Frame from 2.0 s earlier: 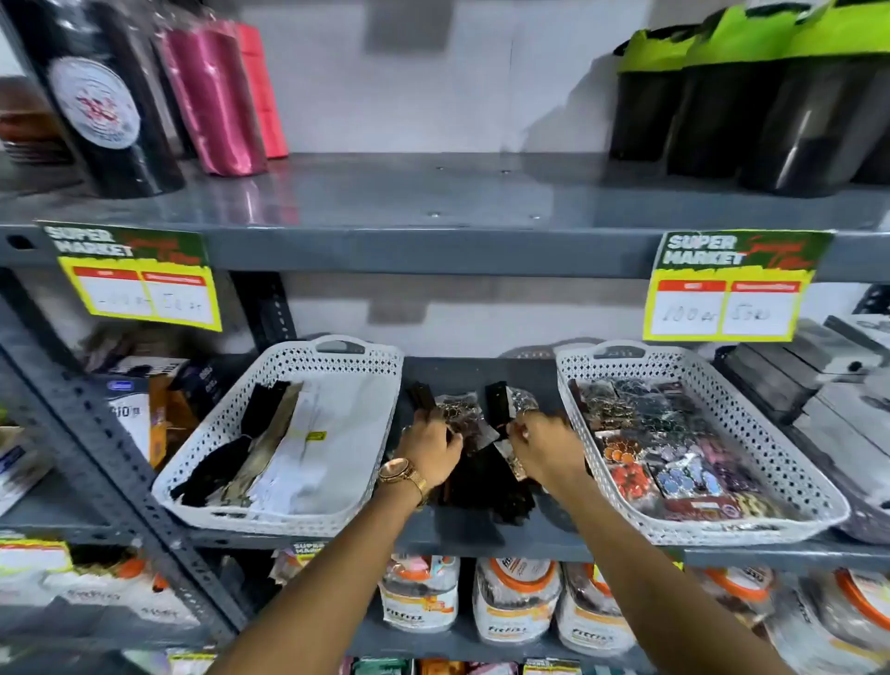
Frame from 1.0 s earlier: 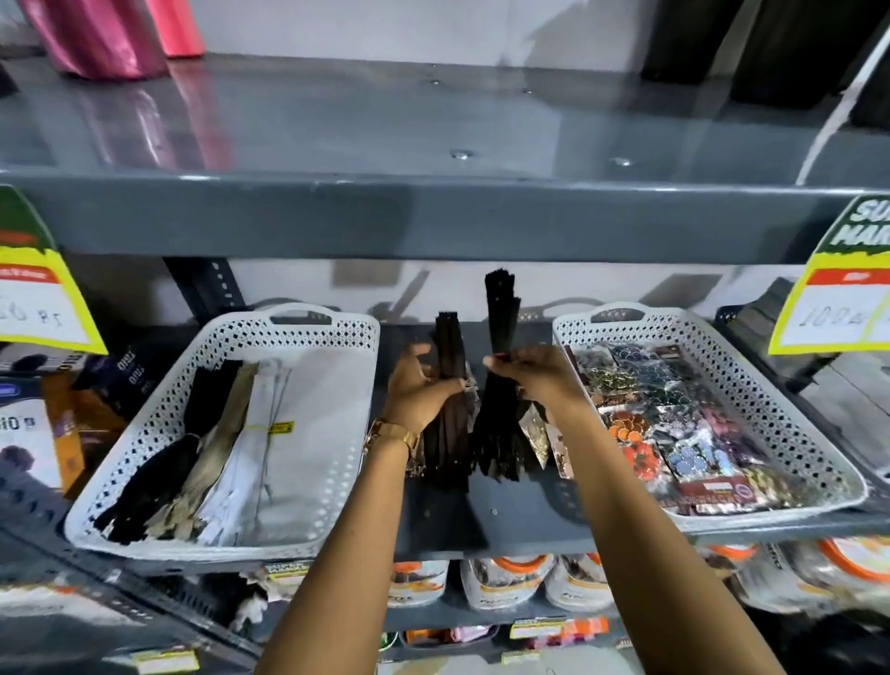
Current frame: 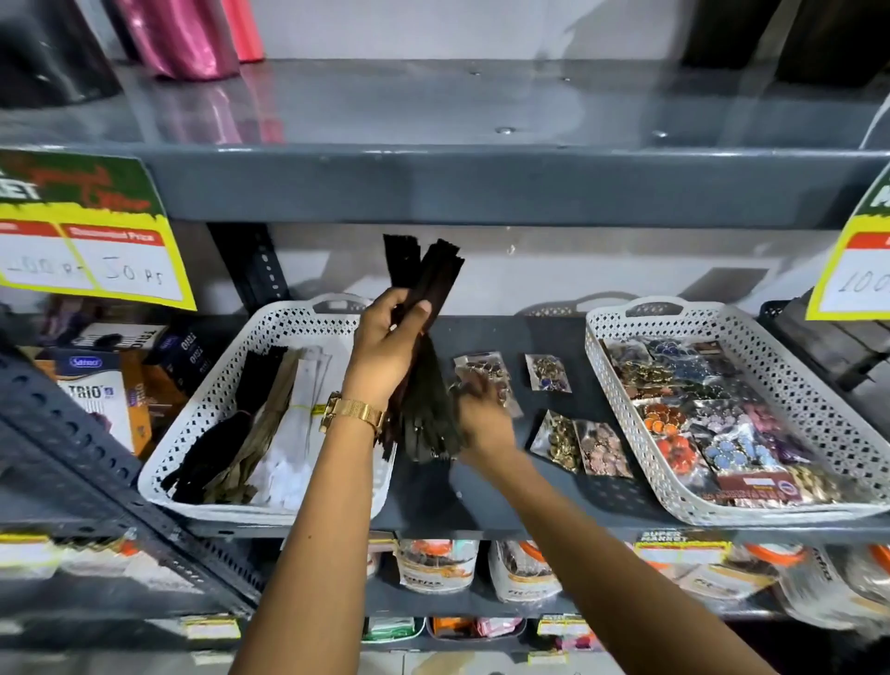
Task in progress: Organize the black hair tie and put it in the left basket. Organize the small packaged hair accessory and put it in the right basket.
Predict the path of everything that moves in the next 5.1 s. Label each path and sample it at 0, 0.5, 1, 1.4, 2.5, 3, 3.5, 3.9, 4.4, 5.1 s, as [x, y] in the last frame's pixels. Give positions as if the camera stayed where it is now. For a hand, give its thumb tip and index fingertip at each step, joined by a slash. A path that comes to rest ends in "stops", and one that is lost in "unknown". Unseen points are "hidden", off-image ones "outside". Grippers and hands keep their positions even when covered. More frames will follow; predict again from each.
dark brown zipper bundle: [414, 334] [416, 357] [470, 406] [453, 394] [441, 412] stops
black zipper bundle: [420, 362] [422, 388] [476, 429] [485, 438] [492, 411] stops
packet of blue buttons: hidden [453, 403] [504, 422] [506, 457] hidden [512, 456] [552, 386] [687, 422] [695, 450] [690, 450]
packet of pink buttons: [604, 448] [604, 448] [604, 448] [604, 448] hidden [606, 443] [748, 394] [786, 447] [765, 461] [765, 461]
packet of copper buttons: [501, 395] [501, 395] [501, 395] [501, 395] [501, 395] [501, 395] [501, 395] [501, 395] [501, 395] [551, 412]
packet of dark metallic buttons: [478, 369] [501, 364] [534, 384] [548, 384] stops
left hand: [425, 301]/[433, 302] [425, 333]/[433, 338] [481, 379]/[470, 378] [456, 374]/[439, 365] [546, 431]/[542, 400] [519, 468]/[510, 413] [570, 407]/[554, 388] [685, 411]/[674, 397] [684, 441]/[660, 424] [528, 406]/[504, 393]
right hand: [443, 411]/[446, 378] [441, 399]/[467, 362] [501, 403]/[513, 375] [476, 408]/[474, 402] [604, 458]/[584, 403] [610, 443]/[599, 413] [735, 383]/[732, 378] [772, 444]/[770, 439] [754, 443]/[776, 446] [588, 438]/[581, 417]

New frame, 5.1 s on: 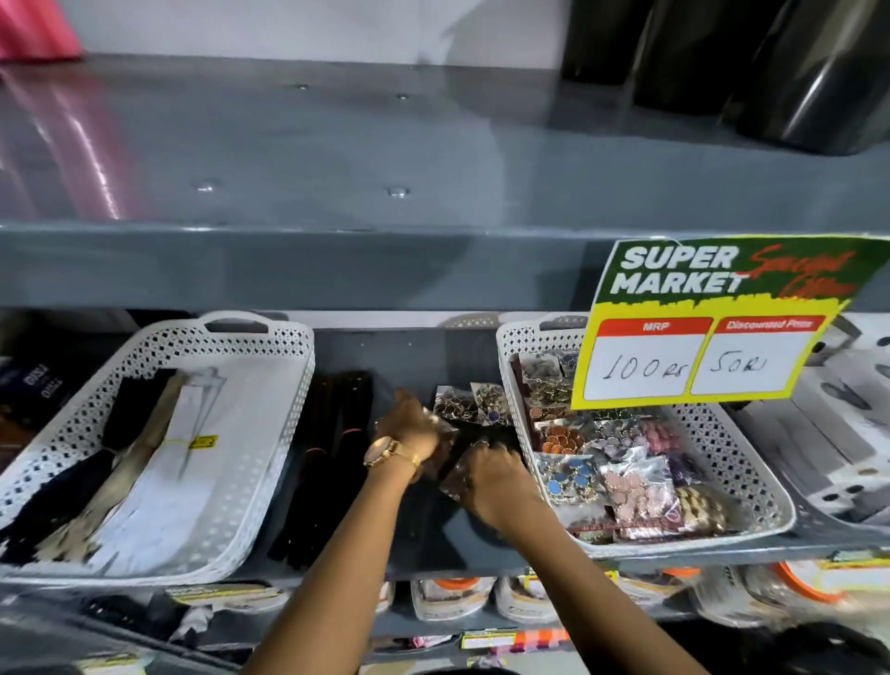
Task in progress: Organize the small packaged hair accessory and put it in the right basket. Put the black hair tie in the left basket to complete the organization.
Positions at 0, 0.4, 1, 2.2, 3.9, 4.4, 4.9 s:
packet of gold buttons: [459, 477] [471, 445] [614, 412] [608, 428] stops
packet of copper buttons: [438, 443] [447, 365] [562, 430] hidden [552, 436] stops
packet of dark metallic buttons: [455, 404] [455, 404] [455, 404] [415, 418] [541, 375] hidden hidden
packet of silvery buttons: [491, 402] [491, 402] [491, 402] [493, 424] [615, 369] hidden hidden
left hand: [432, 429]/[410, 414] [448, 363]/[447, 347] [539, 412]/[528, 419] [414, 423]/[406, 406] [536, 371]/[527, 367] unknown
right hand: [480, 467]/[479, 442] [472, 443]/[482, 430] [619, 425]/[631, 424] [465, 416]/[463, 393] [620, 372]/[631, 370] [383, 430]/[391, 426] [370, 453]/[379, 459]

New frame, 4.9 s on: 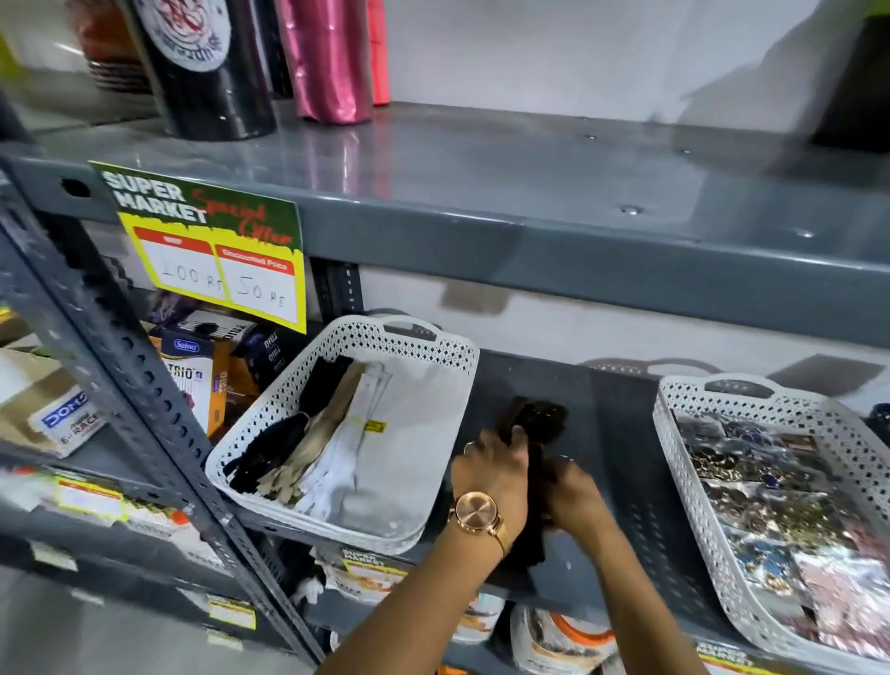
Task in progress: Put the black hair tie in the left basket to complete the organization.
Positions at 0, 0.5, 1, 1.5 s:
dark brown zipper bundle: [512, 466] [395, 424] stops
black zipper bundle: [537, 480] [427, 400] [427, 443] [432, 443]
left hand: [499, 458]/[512, 418] [396, 419]/[403, 400] [400, 451]/[400, 431] [393, 454]/[401, 418]
right hand: [531, 475]/[535, 483] [435, 401]/[439, 396] [415, 449]/[412, 437] [436, 460]/[430, 443]

